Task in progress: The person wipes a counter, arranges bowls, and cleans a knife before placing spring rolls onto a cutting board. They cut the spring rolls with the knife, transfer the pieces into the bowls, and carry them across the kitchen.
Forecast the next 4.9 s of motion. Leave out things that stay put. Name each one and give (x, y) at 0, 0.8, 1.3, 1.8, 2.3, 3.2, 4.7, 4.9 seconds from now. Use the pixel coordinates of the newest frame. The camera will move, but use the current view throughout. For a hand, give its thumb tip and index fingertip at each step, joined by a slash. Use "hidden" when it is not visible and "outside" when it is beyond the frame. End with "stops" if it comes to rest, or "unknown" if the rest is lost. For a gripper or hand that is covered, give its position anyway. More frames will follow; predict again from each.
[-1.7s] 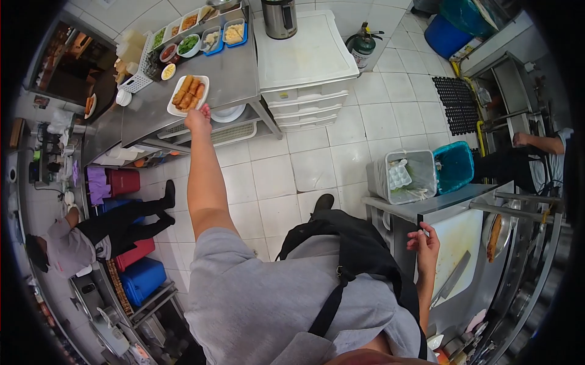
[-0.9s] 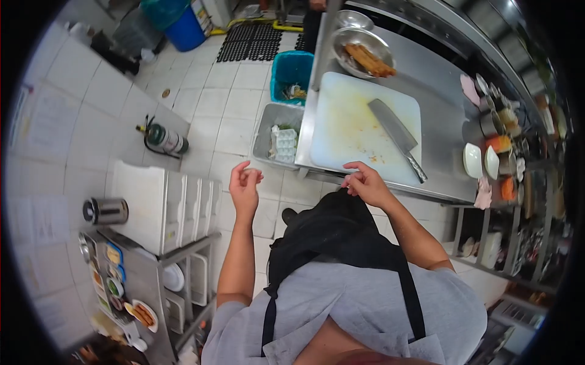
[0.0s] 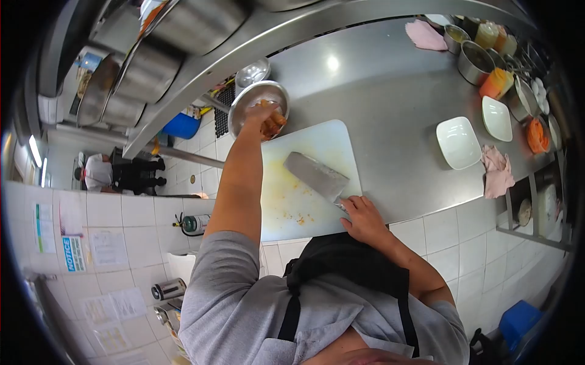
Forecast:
steel cleaver: (324, 181) (324, 177) (336, 185) (333, 187) (338, 181) (293, 197) (288, 189) (295, 196)
bunch of fried spring rolls: (272, 122) (265, 177) (291, 189) (283, 197) (290, 192) (283, 196) (287, 195) (289, 195)
left hand: (276, 106)/(258, 114) (271, 191)/(260, 156) (293, 207)/(294, 181) (256, 207)/(251, 190) (294, 207)/(280, 182) (286, 212)/(272, 191) (291, 211)/(278, 194) (291, 210)/(278, 192)
right hand: (345, 220)/(344, 202) (343, 202)/(339, 186) (340, 213)/(344, 201) (337, 217)/(341, 204) (344, 206)/(348, 198) (302, 220)/(308, 217) (296, 210)/(303, 207) (303, 216)/(310, 213)

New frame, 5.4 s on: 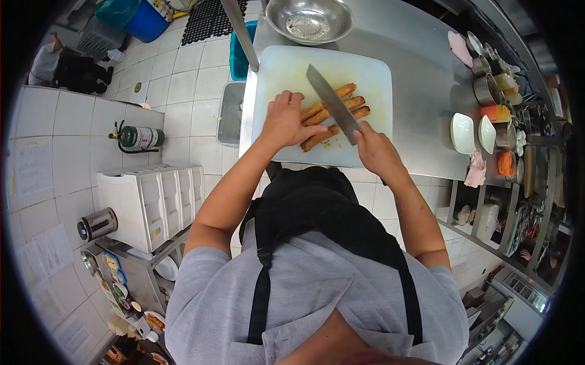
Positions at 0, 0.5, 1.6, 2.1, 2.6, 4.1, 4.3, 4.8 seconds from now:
steel cleaver: (337, 109) (340, 121) (322, 129) (310, 115) (294, 97) (372, 111) (356, 104) (359, 111)
left hand: (322, 131)/(301, 100) (322, 141)/(307, 99) (309, 138)/(296, 113) (307, 137)/(295, 113) (308, 137)/(295, 114) (345, 115)/(325, 82) (346, 123)/(330, 94) (344, 120)/(335, 95)
right hand: (358, 133)/(360, 131) (361, 149)/(366, 151) (342, 156)/(350, 158) (326, 137)/(334, 137) (310, 120)/(316, 121) (391, 140)/(394, 143) (378, 131)/(383, 134) (380, 134)/(385, 136)

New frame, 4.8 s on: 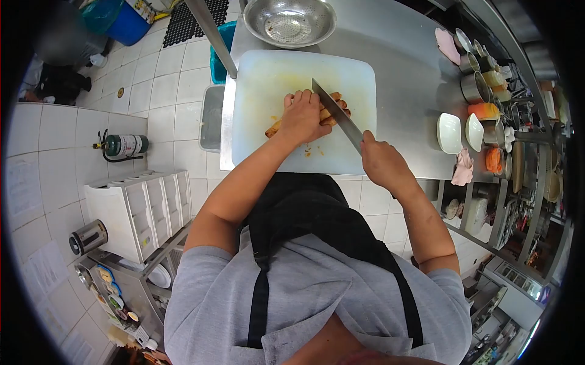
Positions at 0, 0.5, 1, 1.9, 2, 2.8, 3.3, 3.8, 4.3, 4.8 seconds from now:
steel cleaver: (340, 118) (331, 109) (333, 115) (355, 99) (352, 95) stops
crumpled pink cloth: (463, 168) (463, 168) (463, 168) (463, 168) (463, 168) (463, 168) (464, 171) (468, 188) (480, 193) (486, 179)
left hand: (325, 128)/(315, 102) (324, 128)/(315, 103) (327, 127)/(316, 98) (242, 122)/(227, 114) (252, 119)/(242, 110) (405, 139)/(408, 128) (466, 186)/(479, 175) (479, 198)/(479, 195) (484, 206)/(484, 201) (493, 185)/(494, 179)
right hand: (362, 144)/(368, 144) (350, 133)/(354, 132) (352, 138)/(356, 135) (375, 120)/(376, 110) (431, 91)/(414, 88) (498, 153)/(491, 146) (516, 193)/(513, 187) (495, 197)/(491, 195) (480, 181)/(480, 181) (478, 171)/(478, 174)

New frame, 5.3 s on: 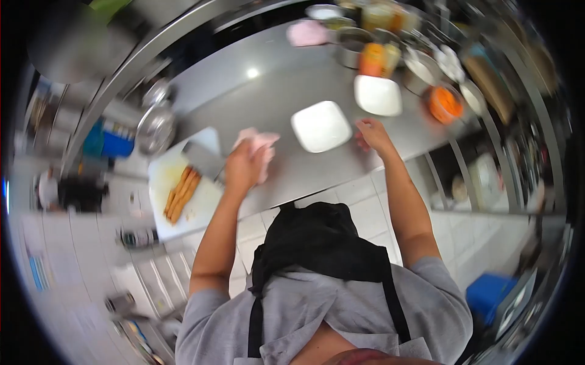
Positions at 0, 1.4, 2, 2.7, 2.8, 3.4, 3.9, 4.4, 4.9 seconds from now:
bunch of fried spring rolls: (182, 193) (181, 194) (182, 192) (181, 193) (181, 193) (188, 187) (189, 181) (284, 170) (286, 169)
left hand: (262, 149)/(255, 146) (189, 202)/(175, 187) (186, 197)/(178, 183) (189, 199)/(181, 186) (189, 197)/(181, 186) (187, 202)/(177, 186) (184, 195)/(180, 183) (275, 180)/(272, 165) (285, 183)/(281, 159)
right hand: (357, 122)/(359, 124) (193, 185)/(175, 175) (191, 185)/(182, 176) (194, 185)/(183, 177) (193, 184)/(185, 178) (195, 185)/(186, 178) (196, 184)/(189, 175) (296, 173)/(288, 163) (298, 171)/(292, 164)

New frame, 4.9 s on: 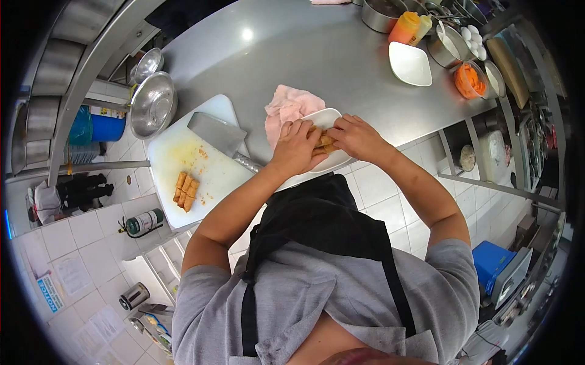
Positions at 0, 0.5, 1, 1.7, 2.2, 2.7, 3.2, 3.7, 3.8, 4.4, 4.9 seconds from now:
left hand: (324, 157)/(320, 130) (324, 161)/(316, 129) (318, 161)/(311, 132) (186, 205)/(172, 202) (192, 213)/(177, 205) (203, 206)/(192, 198) (303, 156)/(299, 139) (317, 161)/(304, 131) (322, 164)/(307, 129) (231, 166)/(205, 151) (180, 197)/(167, 189)
right hand: (338, 144)/(331, 136) (336, 151)/(330, 133) (337, 152)/(327, 126) (223, 188)/(214, 179) (197, 197)/(183, 189) (212, 194)/(202, 187) (331, 144)/(321, 130) (334, 150)/(320, 124) (335, 152)/(318, 125) (277, 147)/(267, 125) (180, 183)/(173, 178)

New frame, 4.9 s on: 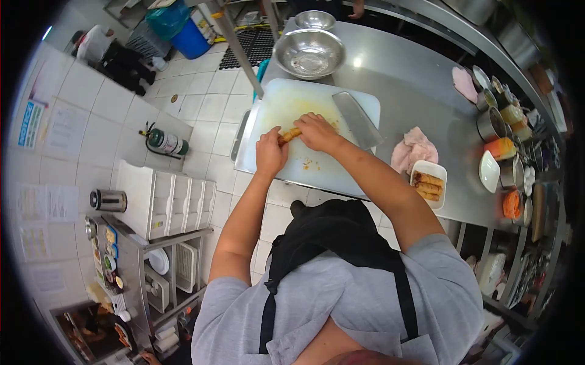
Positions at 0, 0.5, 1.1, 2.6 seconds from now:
bunch of fried spring rolls: (428, 185) (428, 185) (428, 185) (152, 311)
white square bowl: (428, 183) (428, 183) (421, 184) (152, 306)
left hand: (286, 146)/(279, 128) (404, 177)/(411, 163) (386, 182)/(382, 165) outside
right hand: (301, 134)/(296, 124) (423, 181)/(422, 171) (441, 201)/(445, 195) (151, 306)/(151, 306)

